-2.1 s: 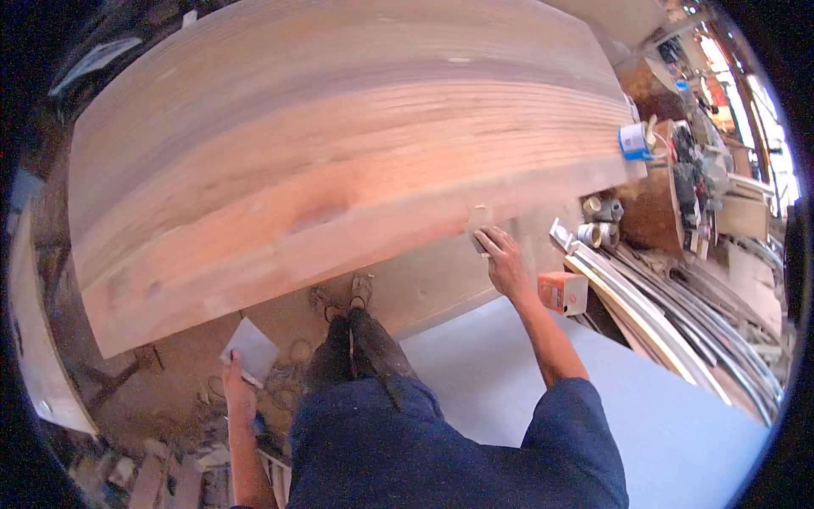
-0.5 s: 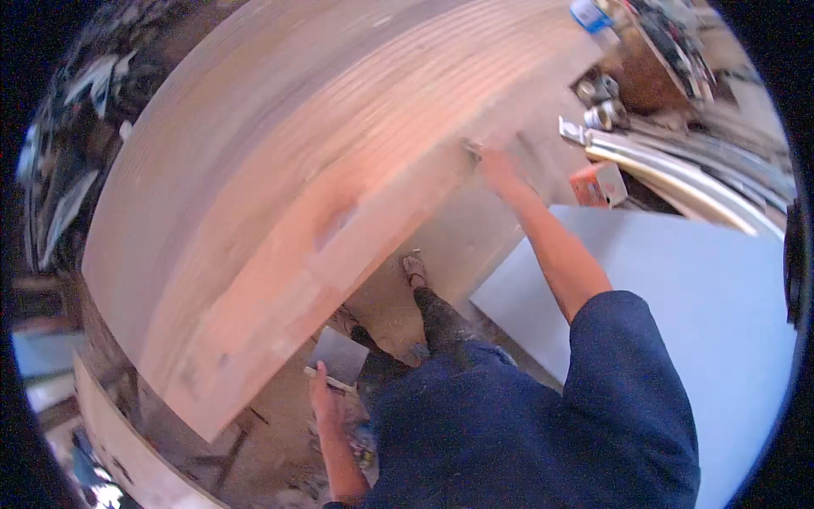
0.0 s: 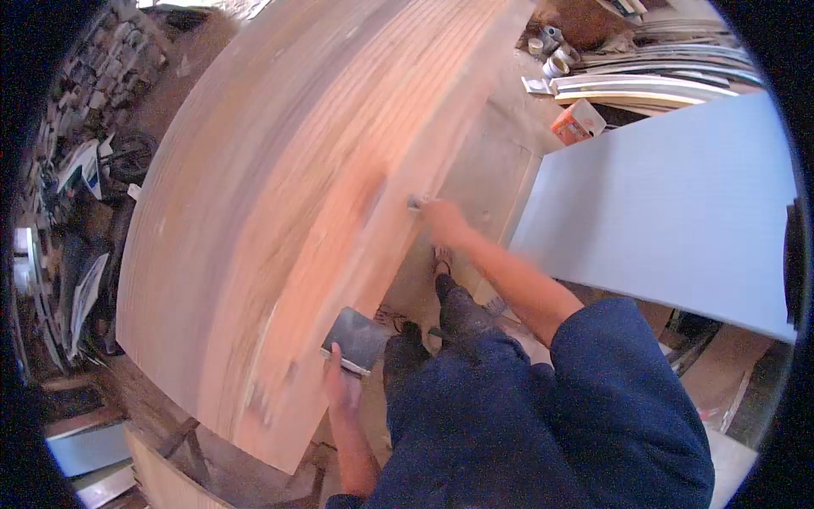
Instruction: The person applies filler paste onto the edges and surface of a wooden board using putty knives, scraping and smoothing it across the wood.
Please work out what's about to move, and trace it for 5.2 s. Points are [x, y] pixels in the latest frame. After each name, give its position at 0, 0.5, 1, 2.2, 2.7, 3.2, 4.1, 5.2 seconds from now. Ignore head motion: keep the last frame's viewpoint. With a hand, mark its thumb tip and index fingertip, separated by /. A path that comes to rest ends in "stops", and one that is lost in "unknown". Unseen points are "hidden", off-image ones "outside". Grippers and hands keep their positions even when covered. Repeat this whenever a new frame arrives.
wide metal putty knife: [355, 340] [358, 331] [401, 279] [355, 413] [371, 404] [353, 406] [355, 408] [319, 421]
smaller metal putty knife: [416, 204] [374, 327] [460, 236] [394, 378] [394, 386] [412, 234] [400, 273] [407, 229]
left hand: [334, 346]/[341, 332] [349, 332]/[354, 320] [384, 286]/[382, 272] [345, 422]/[348, 409] [375, 414]/[372, 396] [352, 412]/[352, 407] [351, 416]/[356, 411] [312, 427]/[316, 423]
right hand: [428, 215]/[422, 208] [402, 332]/[369, 324] [478, 225]/[455, 217] [401, 388]/[393, 381] [398, 387]/[393, 375] [432, 232]/[410, 226] [416, 275]/[393, 271] [418, 240]/[412, 224]

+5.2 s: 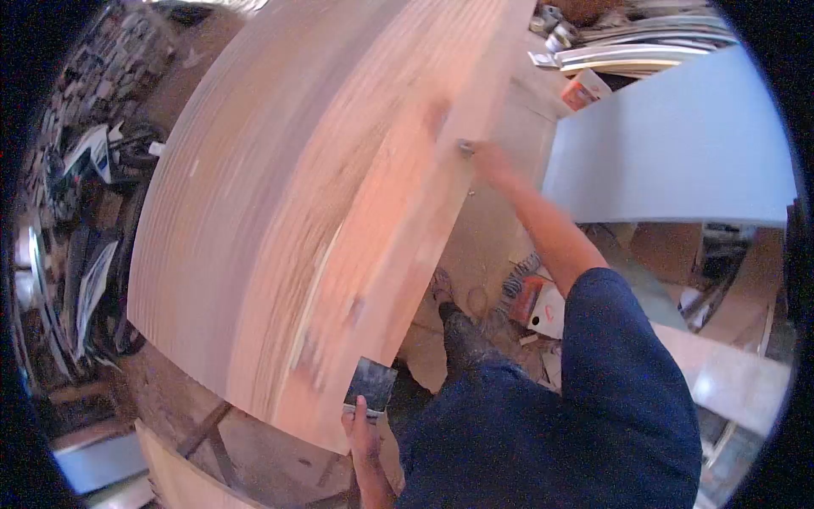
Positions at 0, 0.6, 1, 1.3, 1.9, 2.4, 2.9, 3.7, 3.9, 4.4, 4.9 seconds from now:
wide metal putty knife: [370, 387] [321, 406] [332, 395] [331, 395] [308, 363] [305, 364] [307, 374] [325, 392] [328, 393] [333, 399] [308, 392]
smaller metal putty knife: [467, 149] [415, 256] [454, 208] [429, 151] [434, 141] [404, 138] [400, 158] [431, 119] [406, 166] [419, 284] [404, 188]
left hand: [363, 394]/[365, 391] [307, 416]/[312, 404] [317, 405]/[320, 391] [318, 399]/[323, 389] [292, 373]/[302, 371] [286, 372]/[298, 369] [290, 384]/[303, 382] [313, 400]/[317, 392] [316, 401]/[318, 391] [319, 410]/[319, 397] [292, 400]/[299, 393]
right hand: [480, 159]/[472, 145] [424, 274]/[419, 261] [463, 228]/[442, 205] [446, 156]/[417, 143] [451, 139]/[421, 136] [424, 138]/[393, 135] [415, 163]/[385, 158] [432, 125]/[430, 115] [415, 175]/[412, 165] [433, 290]/[408, 277] [430, 192]/[404, 180]

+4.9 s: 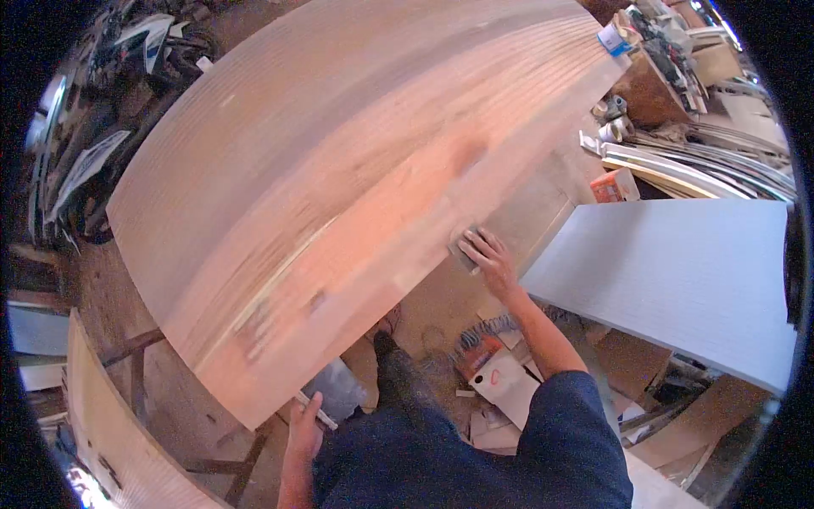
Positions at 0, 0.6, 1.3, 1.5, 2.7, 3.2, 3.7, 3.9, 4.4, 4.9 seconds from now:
wide metal putty knife: [333, 392] [341, 397] [339, 409] [334, 413] [347, 461] [413, 434] [322, 415] [310, 424] [308, 421] [280, 441]
smaller metal putty knife: [467, 249] [501, 201] [499, 173] [436, 234] [381, 481] [443, 424] [429, 301] [415, 302] [425, 327] [396, 342]
left hand: [321, 397]/[321, 389] [329, 402]/[328, 391] [330, 415]/[335, 408] [320, 417]/[327, 409] [332, 462]/[339, 451] [405, 444]/[405, 423] [322, 423]/[320, 423] [311, 431]/[310, 426] [305, 430]/[308, 424] [273, 446]/[277, 439]
right hand: [485, 260]/[470, 244] [506, 213]/[502, 195] [493, 180]/[500, 172] [428, 253]/[434, 229] [389, 488]/[378, 482] [448, 428]/[443, 419] [442, 306]/[426, 289] [435, 307]/[413, 296] [427, 333]/[413, 316] [409, 357]/[391, 344]

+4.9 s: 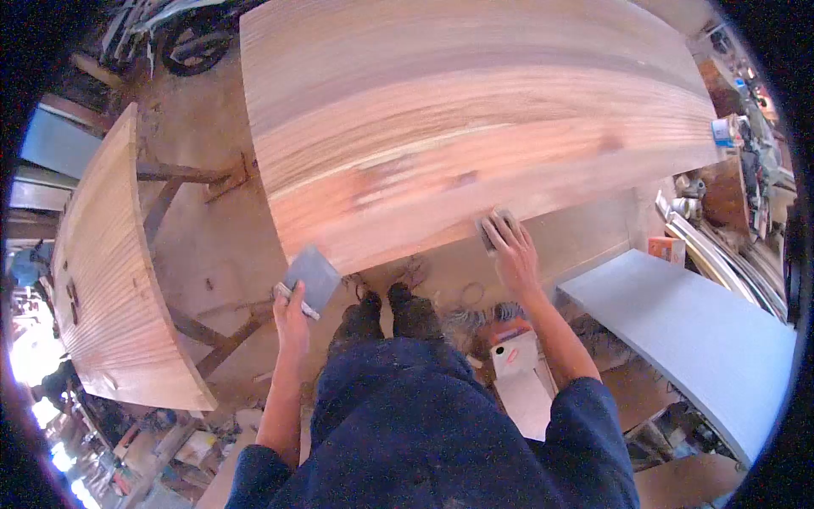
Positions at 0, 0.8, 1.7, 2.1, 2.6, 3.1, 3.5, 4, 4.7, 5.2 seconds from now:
wide metal putty knife: [310, 281] [256, 292] [224, 315] [238, 295] [234, 254] [235, 256] [298, 283] [274, 301] [265, 351] [252, 341]
smaller metal putty knife: [495, 229] [440, 278] [351, 281] [512, 257] [508, 220] [399, 251] [303, 280] [288, 306] [301, 262] [289, 265]
left hand: [300, 282]/[306, 279] [241, 297]/[244, 288] [211, 316]/[216, 309] [223, 298]/[229, 292] [221, 254]/[229, 254] [226, 258]/[232, 255] [289, 274]/[303, 277] [260, 296]/[272, 293] [252, 350]/[260, 345] [240, 339]/[248, 335]
right hand: [497, 253]/[491, 227] [436, 292]/[425, 270] [357, 299]/[347, 276] [507, 277]/[512, 253] [508, 237]/[512, 216] [395, 270]/[402, 248] [300, 299]/[309, 278] [294, 324]/[286, 296] [318, 278]/[300, 256] [301, 284]/[284, 261]

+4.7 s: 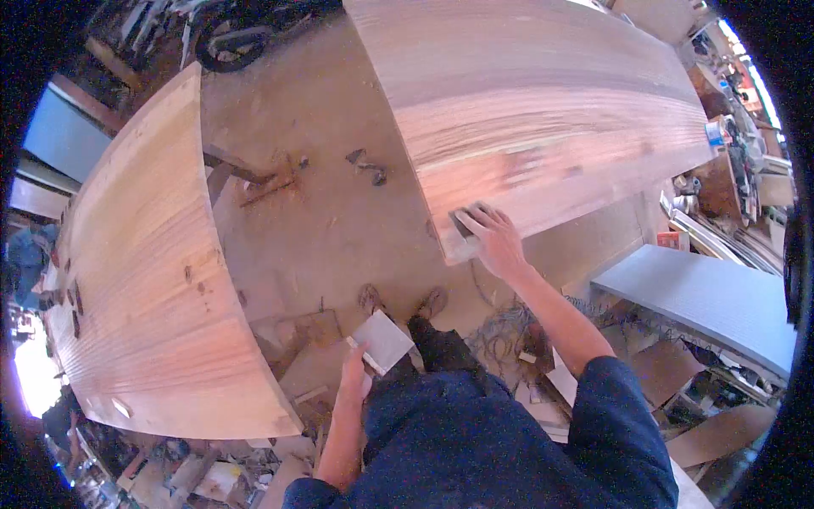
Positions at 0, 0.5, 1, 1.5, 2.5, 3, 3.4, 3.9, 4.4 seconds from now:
wide metal putty knife: [380, 342] [360, 333] [340, 320] [347, 322] hidden hidden hidden hidden [698, 272]
smaller metal putty knife: [464, 223] [449, 227] [520, 225] [409, 236] [541, 207] hidden hidden hidden [681, 298]
left hand: [366, 341]/[369, 337] [347, 332]/[350, 327] [325, 318]/[331, 314] [332, 318]/[337, 314] [332, 349]/[335, 340] [391, 356]/[392, 338] [591, 328]/[588, 317] [661, 330]/[657, 329] [695, 275]/[697, 270]
right hand: [482, 238]/[465, 216] [462, 247]/[446, 222] [508, 240]/[514, 218] [415, 255]/[418, 241] [532, 215]/[535, 208] [453, 392]/[431, 380] [620, 393]/[629, 374] [638, 383]/[647, 366] [685, 300]/[682, 295]

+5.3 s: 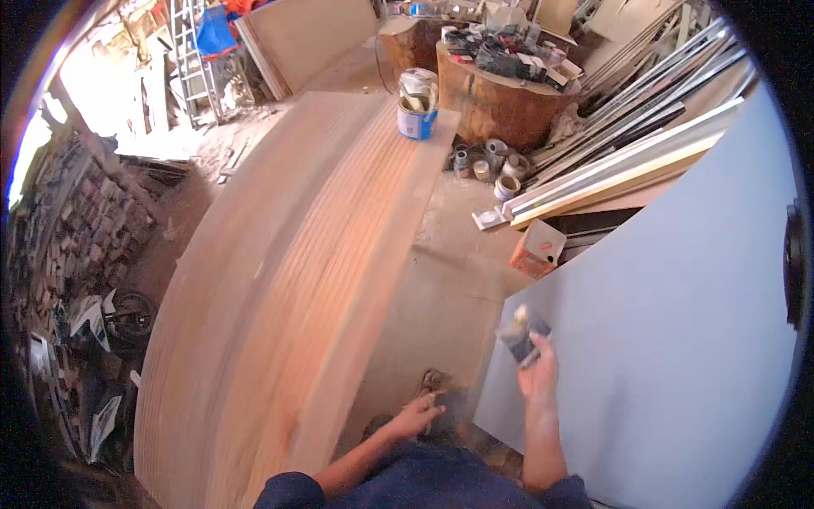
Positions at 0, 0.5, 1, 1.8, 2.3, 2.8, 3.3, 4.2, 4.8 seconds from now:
wide metal putty knife: [448, 405] [446, 261] [446, 179] [451, 151] [457, 141] [452, 144] [445, 144] [446, 147] [441, 152]
smaller metal putty knife: [524, 333] [526, 139] [459, 106] [457, 106] [454, 105] [459, 103] [459, 100] [465, 119] [455, 126]
left hand: [442, 408]/[444, 398] [435, 255]/[438, 260] [435, 176]/[440, 183] [442, 147]/[447, 154] [450, 138]/[454, 145] [443, 140]/[447, 147] [436, 141]/[441, 148] [438, 144]/[443, 151] [433, 149]/[439, 156]
right hand: [535, 333]/[533, 319] [528, 136]/[525, 134] [462, 105]/[457, 104] [465, 106]/[455, 106] [463, 105]/[453, 106] [469, 106]/[459, 104] [466, 101]/[457, 99] [469, 122]/[459, 118] [464, 128]/[453, 125]

